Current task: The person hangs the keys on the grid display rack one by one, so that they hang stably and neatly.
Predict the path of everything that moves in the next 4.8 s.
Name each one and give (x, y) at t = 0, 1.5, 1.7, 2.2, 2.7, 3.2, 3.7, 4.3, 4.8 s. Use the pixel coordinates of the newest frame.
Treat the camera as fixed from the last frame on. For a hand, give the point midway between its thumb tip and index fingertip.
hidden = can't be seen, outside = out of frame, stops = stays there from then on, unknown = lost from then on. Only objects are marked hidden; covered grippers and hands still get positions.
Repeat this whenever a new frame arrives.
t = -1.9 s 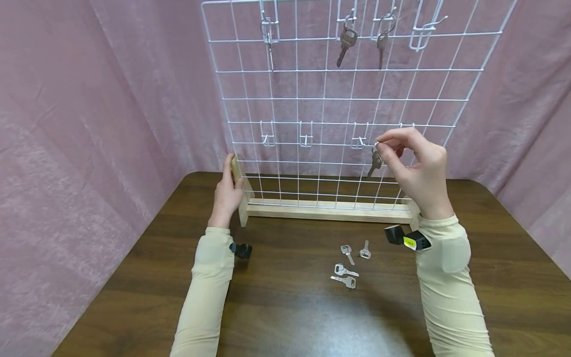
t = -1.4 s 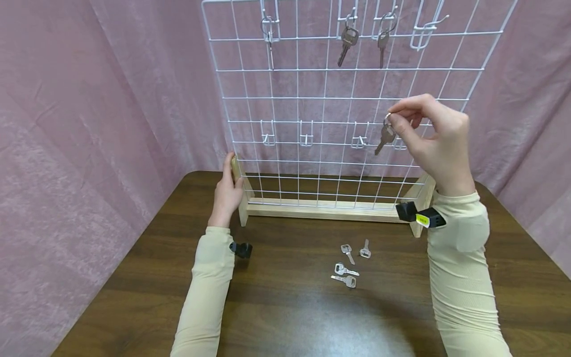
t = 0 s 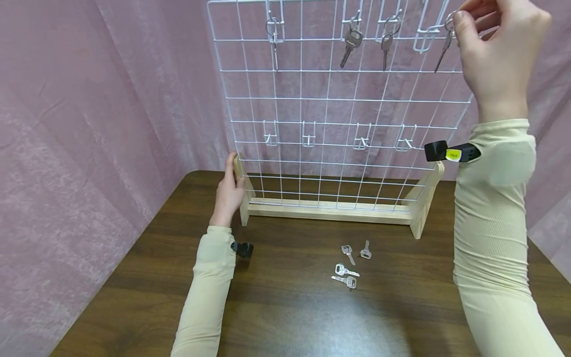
metal key on a ring: (447, 44) (424, 51) stops
right hand: (457, 8) (408, 110) (403, 127) (392, 155) (360, 193) (351, 225) (355, 247) (363, 249) (361, 244)

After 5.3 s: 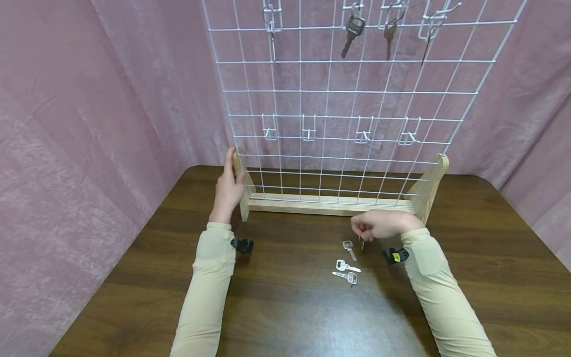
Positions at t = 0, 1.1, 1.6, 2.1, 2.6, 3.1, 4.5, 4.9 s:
small silver key on a ring: (361, 242) (350, 218) (346, 210) (346, 210) (343, 205) (331, 187) (273, 151) (267, 147)
right hand: (363, 235) (344, 213) (343, 204) (345, 201) (341, 194) (329, 176) (268, 138) (266, 133)

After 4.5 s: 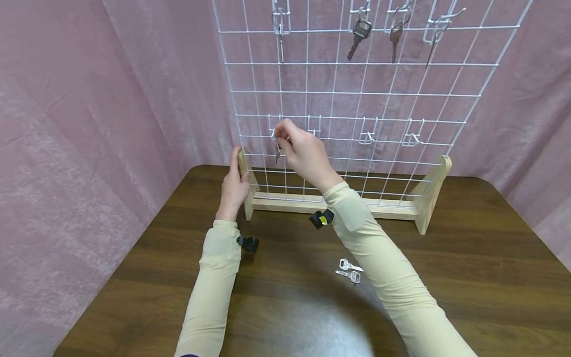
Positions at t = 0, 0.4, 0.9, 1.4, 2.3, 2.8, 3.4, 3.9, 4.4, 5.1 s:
right hand: (274, 138) (272, 133) (275, 140) (289, 163) (300, 193) (305, 211) (317, 225) (333, 233) (349, 249) (347, 244)

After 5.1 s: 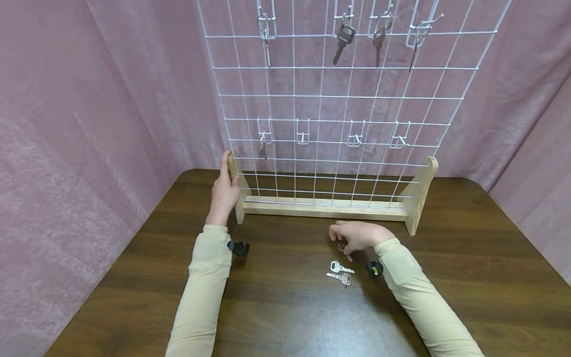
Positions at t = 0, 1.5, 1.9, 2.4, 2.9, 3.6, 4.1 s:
small silver key on a ring: (344, 249) (343, 242) (342, 238) (338, 222) (337, 211) (330, 206) (314, 169)
right hand: (338, 246) (337, 229) (335, 227) (332, 215) (331, 209) (325, 193) (312, 159)

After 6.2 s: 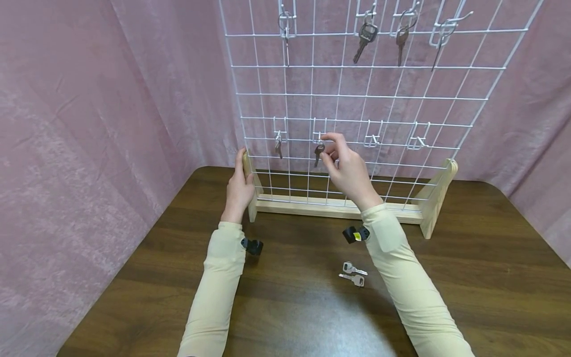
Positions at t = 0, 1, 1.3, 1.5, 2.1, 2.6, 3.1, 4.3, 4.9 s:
small silver key on a ring: (352, 269) (352, 269) (352, 269) (352, 269) (347, 262) (346, 261) (339, 259) (335, 263) (335, 262)
right hand: (319, 146) (331, 218) (337, 242) (340, 249) (342, 256) (345, 256) (338, 255) stops

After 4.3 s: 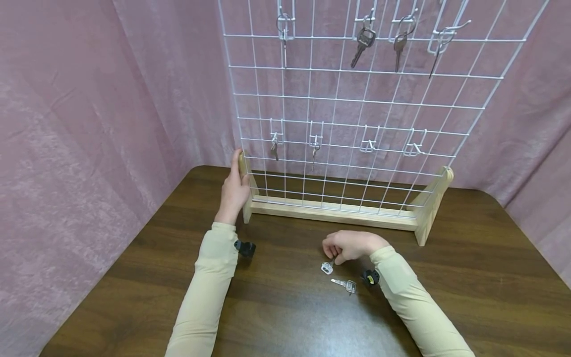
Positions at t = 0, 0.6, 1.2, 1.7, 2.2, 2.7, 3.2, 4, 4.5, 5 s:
small silver key on a ring: (328, 267) (329, 266) (329, 262) (328, 264) (328, 260) (336, 261) (342, 259) (346, 248) (347, 213) (366, 192)
right hand: (332, 259) (333, 261) (334, 259) (333, 263) (328, 259) (329, 262) (331, 255) (334, 239) (342, 204) (362, 184)

